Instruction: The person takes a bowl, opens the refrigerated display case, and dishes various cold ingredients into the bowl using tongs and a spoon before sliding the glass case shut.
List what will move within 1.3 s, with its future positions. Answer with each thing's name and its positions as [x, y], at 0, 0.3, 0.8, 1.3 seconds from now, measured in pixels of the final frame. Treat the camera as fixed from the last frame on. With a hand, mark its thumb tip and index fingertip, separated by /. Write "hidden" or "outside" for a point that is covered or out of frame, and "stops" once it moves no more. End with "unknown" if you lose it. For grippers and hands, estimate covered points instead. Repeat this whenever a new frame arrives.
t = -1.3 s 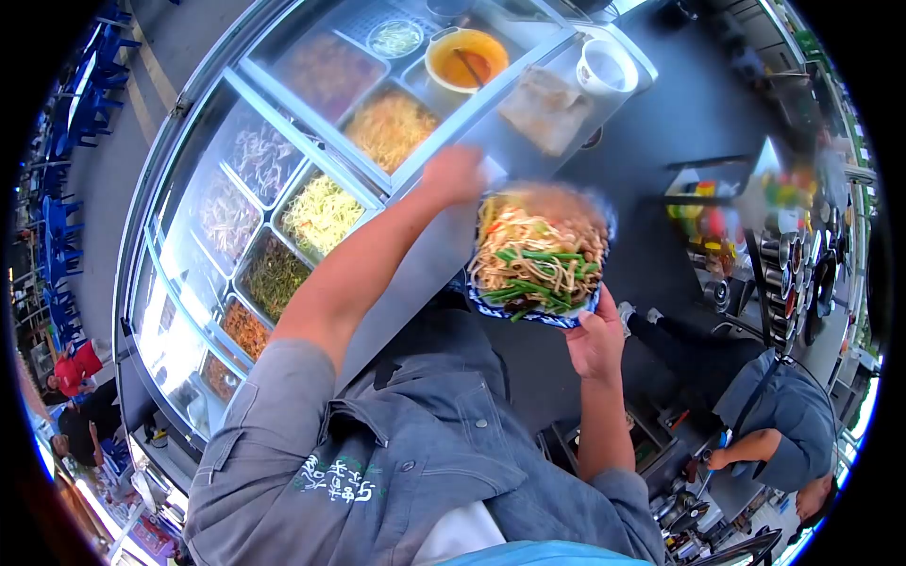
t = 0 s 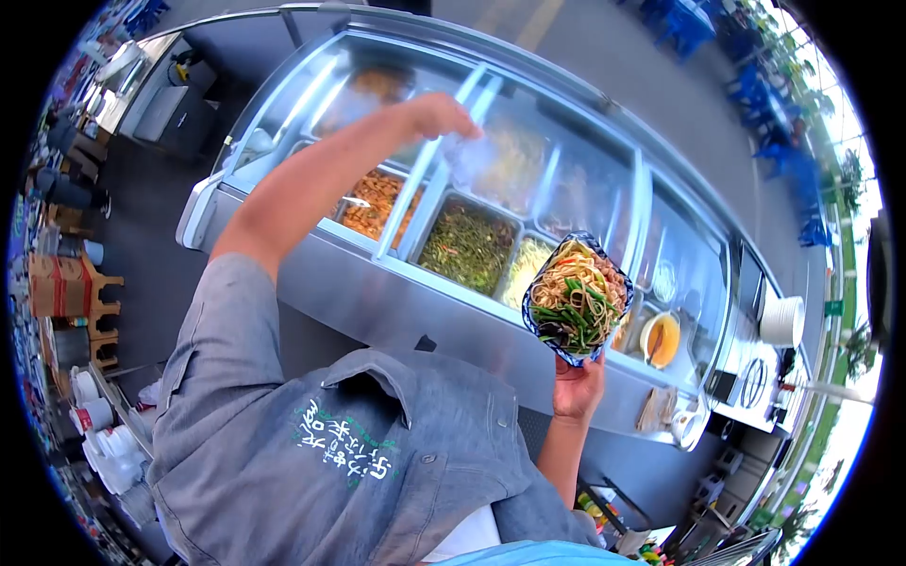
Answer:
blue-and-white patterned bowl of food: [578, 300] [588, 280] [570, 290] [569, 294]
small white paper order slip: [469, 154] [464, 113] [467, 150] [467, 168]
left hand: [479, 136]/[470, 133] [469, 144]/[461, 140] [467, 129]/[459, 135] [471, 151]/[467, 157]
right hand: [585, 360]/[592, 328] [595, 377]/[598, 339] [595, 353]/[596, 315] [590, 353]/[590, 322]

